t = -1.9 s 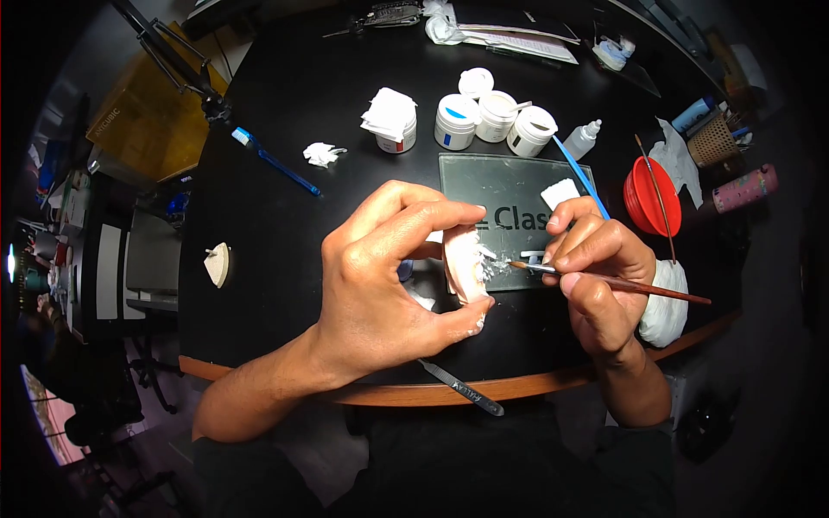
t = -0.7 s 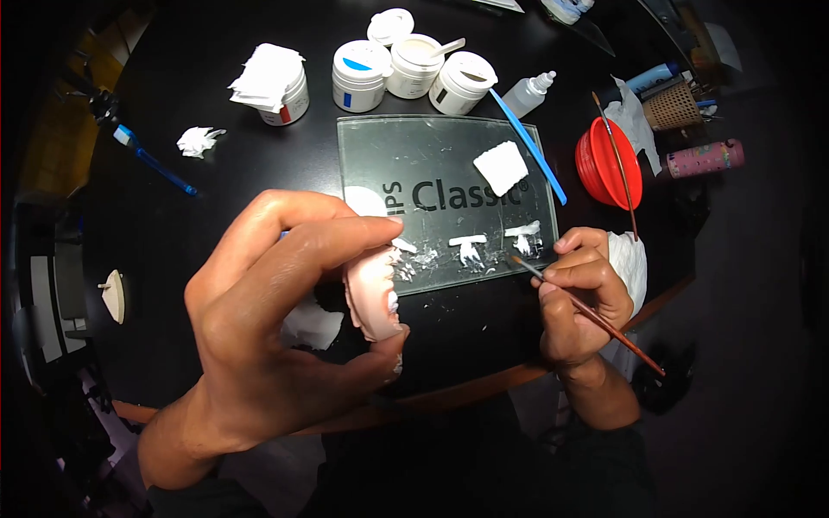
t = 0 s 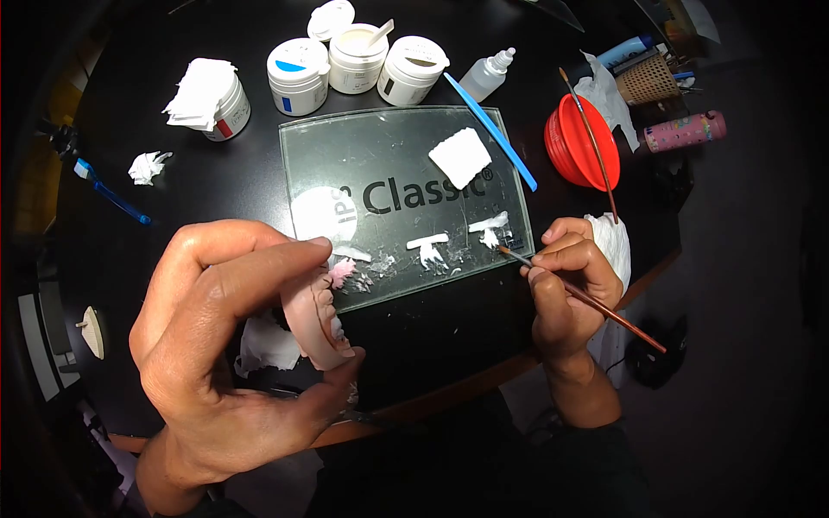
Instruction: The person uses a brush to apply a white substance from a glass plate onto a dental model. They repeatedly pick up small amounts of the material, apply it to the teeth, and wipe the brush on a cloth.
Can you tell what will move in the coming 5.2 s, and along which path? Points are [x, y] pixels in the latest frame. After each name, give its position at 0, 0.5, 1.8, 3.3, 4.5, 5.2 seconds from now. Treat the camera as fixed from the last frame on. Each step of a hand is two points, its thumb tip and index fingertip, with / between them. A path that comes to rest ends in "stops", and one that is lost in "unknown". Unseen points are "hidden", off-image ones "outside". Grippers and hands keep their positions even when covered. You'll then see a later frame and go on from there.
plaster dental model: [315, 319] [314, 317] [335, 331] [328, 337] stops
fine brush with reddish-brown handle: [584, 297] [584, 295] [525, 388] [506, 412] [511, 420] [507, 425]
left hand: [320, 353]/[312, 252] [328, 353]/[318, 248] [355, 402]/[321, 221] [351, 408]/[321, 226] [352, 415]/[321, 231] [354, 418]/[323, 231]
right hand: [537, 268]/[539, 269] [536, 267]/[539, 268] [436, 356]/[441, 361] [422, 377]/[420, 389] [428, 375]/[425, 394] [426, 381]/[424, 404]

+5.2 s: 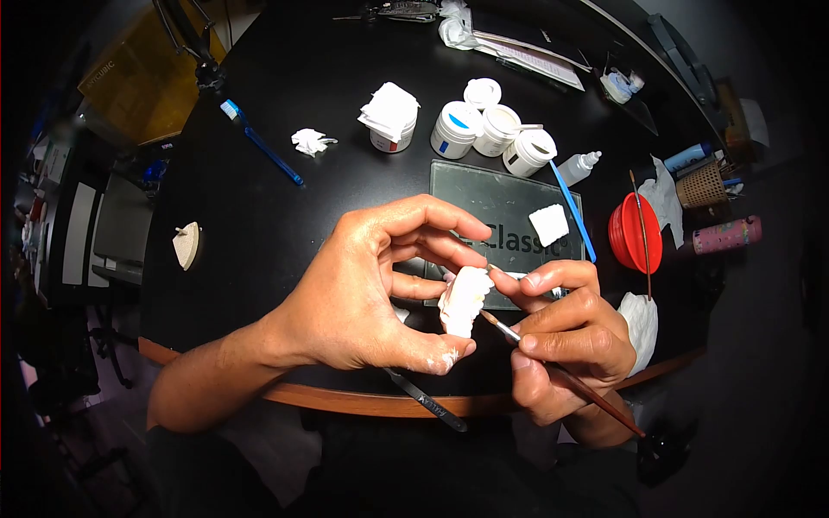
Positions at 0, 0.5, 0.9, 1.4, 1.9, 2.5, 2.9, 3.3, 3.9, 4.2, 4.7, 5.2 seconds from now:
fine brush with reddish-brown handle: [563, 374] [560, 377] [561, 378] [563, 378] [560, 377] [561, 381] [571, 378] [631, 352] [607, 353] [605, 353] [604, 351] [595, 364]
left hand: [460, 360]/[479, 235] [460, 360]/[479, 235] [460, 361]/[480, 235] [459, 359]/[481, 237] [457, 360]/[480, 235] [459, 362]/[481, 237] [459, 364]/[484, 241] [461, 350]/[493, 247] [456, 350]/[483, 247] [451, 351]/[483, 250] [464, 347]/[485, 248] [462, 339]/[490, 240]
right hand: [515, 344]/[524, 342] [509, 349]/[516, 347] [510, 352]/[519, 347] [510, 351]/[523, 347] [510, 352]/[520, 347] [510, 354]/[519, 352] [527, 350]/[540, 349] [599, 324]/[608, 318] [574, 319]/[581, 320] [570, 319]/[578, 318] [571, 318]/[579, 317] [543, 351]/[557, 334]

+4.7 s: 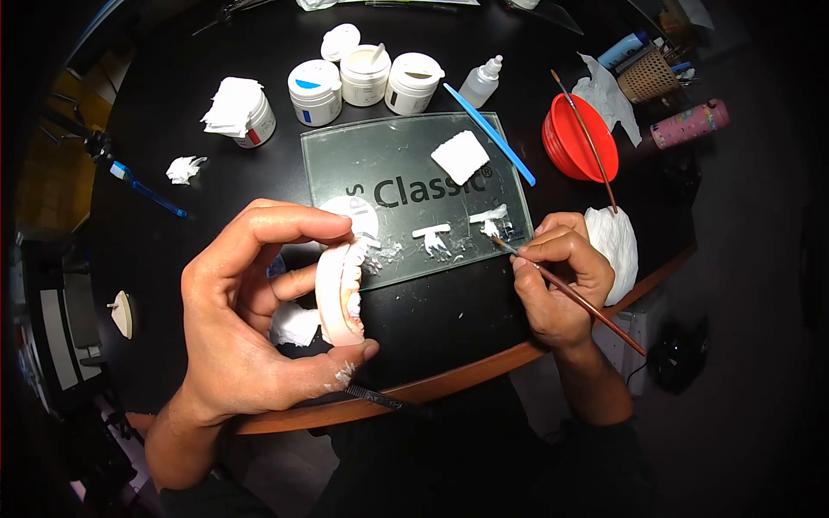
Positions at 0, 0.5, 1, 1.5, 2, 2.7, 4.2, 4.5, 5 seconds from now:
fine brush with reddish-brown handle: [570, 293] [524, 351] [491, 369] [484, 371] [475, 376] [476, 378] [471, 384] stops
right hand: [518, 261]/[526, 258] [447, 343]/[445, 324] [423, 333]/[413, 338] [425, 345]/[416, 338] [416, 348]/[407, 343] [414, 350]/[409, 345] [411, 359]/[408, 354] stops

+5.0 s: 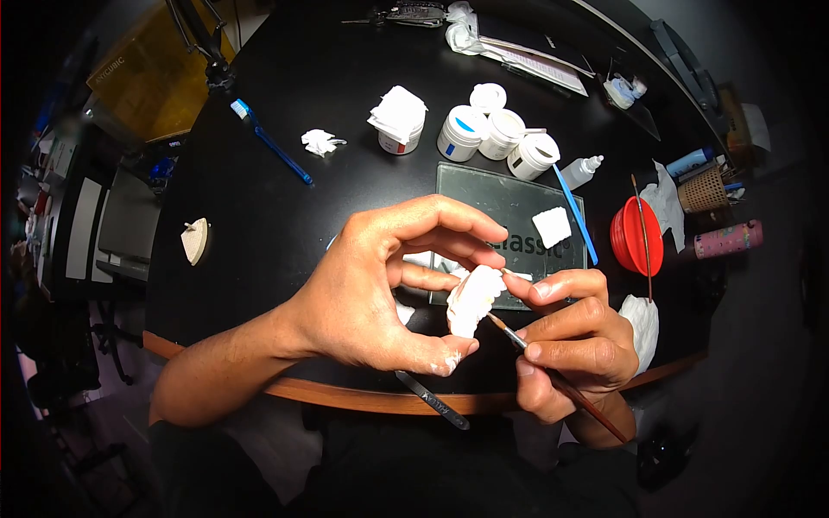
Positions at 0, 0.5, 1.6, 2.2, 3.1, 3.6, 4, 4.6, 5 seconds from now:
fine brush with reddish-brown handle: [557, 378] [559, 376] [548, 384] [541, 385] [554, 388] stops
right hand: [514, 358]/[524, 349] [517, 357]/[527, 349] [500, 373]/[515, 359] [496, 377]/[512, 365] [510, 368]/[519, 363] [499, 382]/[518, 367] [497, 379]/[516, 371] [501, 374]/[516, 365] [500, 374]/[515, 364]

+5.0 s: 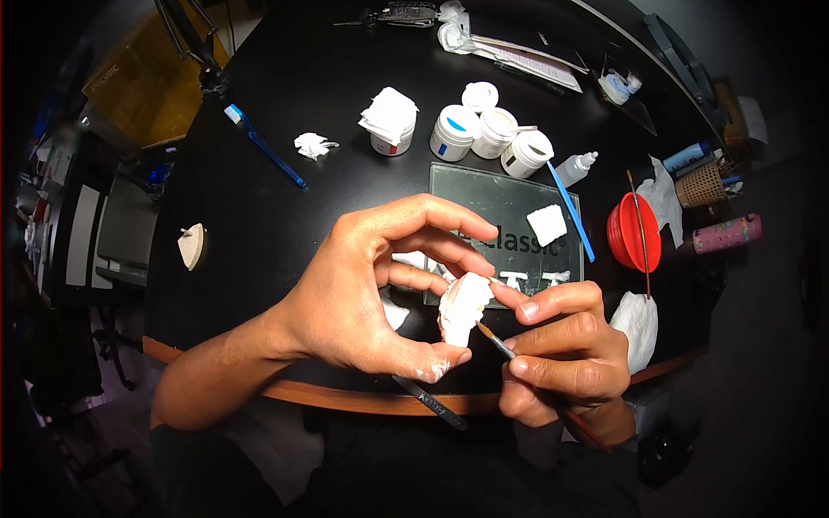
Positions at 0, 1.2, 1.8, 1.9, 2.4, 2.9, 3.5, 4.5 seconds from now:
plaster dental model: [462, 308] [467, 309] [462, 292] [458, 285] [451, 280] [448, 281] [454, 292] [451, 296]
fine brush with reddish-brown handle: [543, 387] [559, 389] [578, 372] [575, 367] [570, 363] [620, 333] [606, 357] [600, 352]
left hand: [453, 363]/[483, 233] [458, 359]/[500, 249] [475, 342]/[491, 238] [475, 331]/[486, 234] [468, 321]/[479, 227] [462, 314]/[479, 235] [460, 322]/[479, 244] [454, 323]/[478, 246]
right hand: [493, 374]/[507, 365] [507, 364]/[517, 360] [535, 345]/[540, 341] [530, 341]/[535, 336] [520, 337]/[527, 329] [590, 311]/[599, 298] [573, 322]/[583, 323] [569, 319]/[576, 319]

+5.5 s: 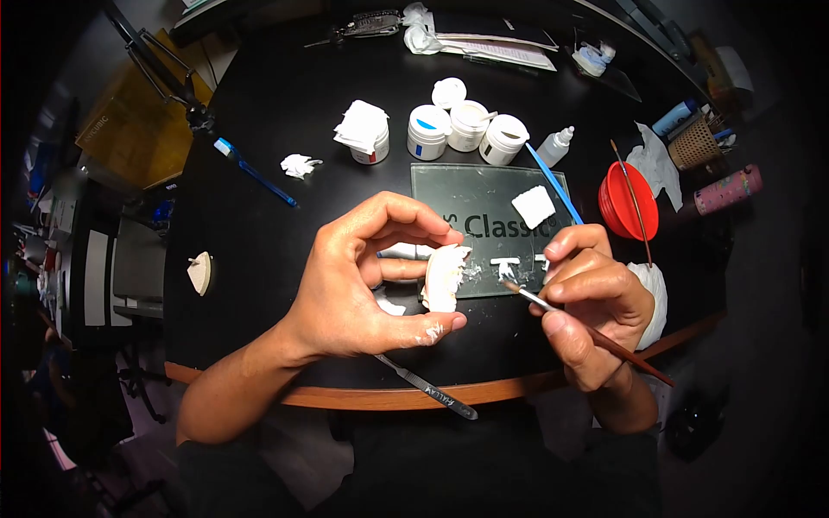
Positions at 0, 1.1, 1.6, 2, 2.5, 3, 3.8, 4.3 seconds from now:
fine brush with reddish-brown handle: [588, 332] [531, 366] [526, 367] [526, 366] [527, 367] [525, 369] [534, 364] [527, 365]
right hand: [547, 319]/[554, 303] [480, 348]/[492, 338] [473, 355]/[487, 341] [473, 355]/[487, 341] [485, 344]/[490, 342] [472, 359]/[483, 349] [493, 345]/[498, 335] [485, 351]/[493, 343]

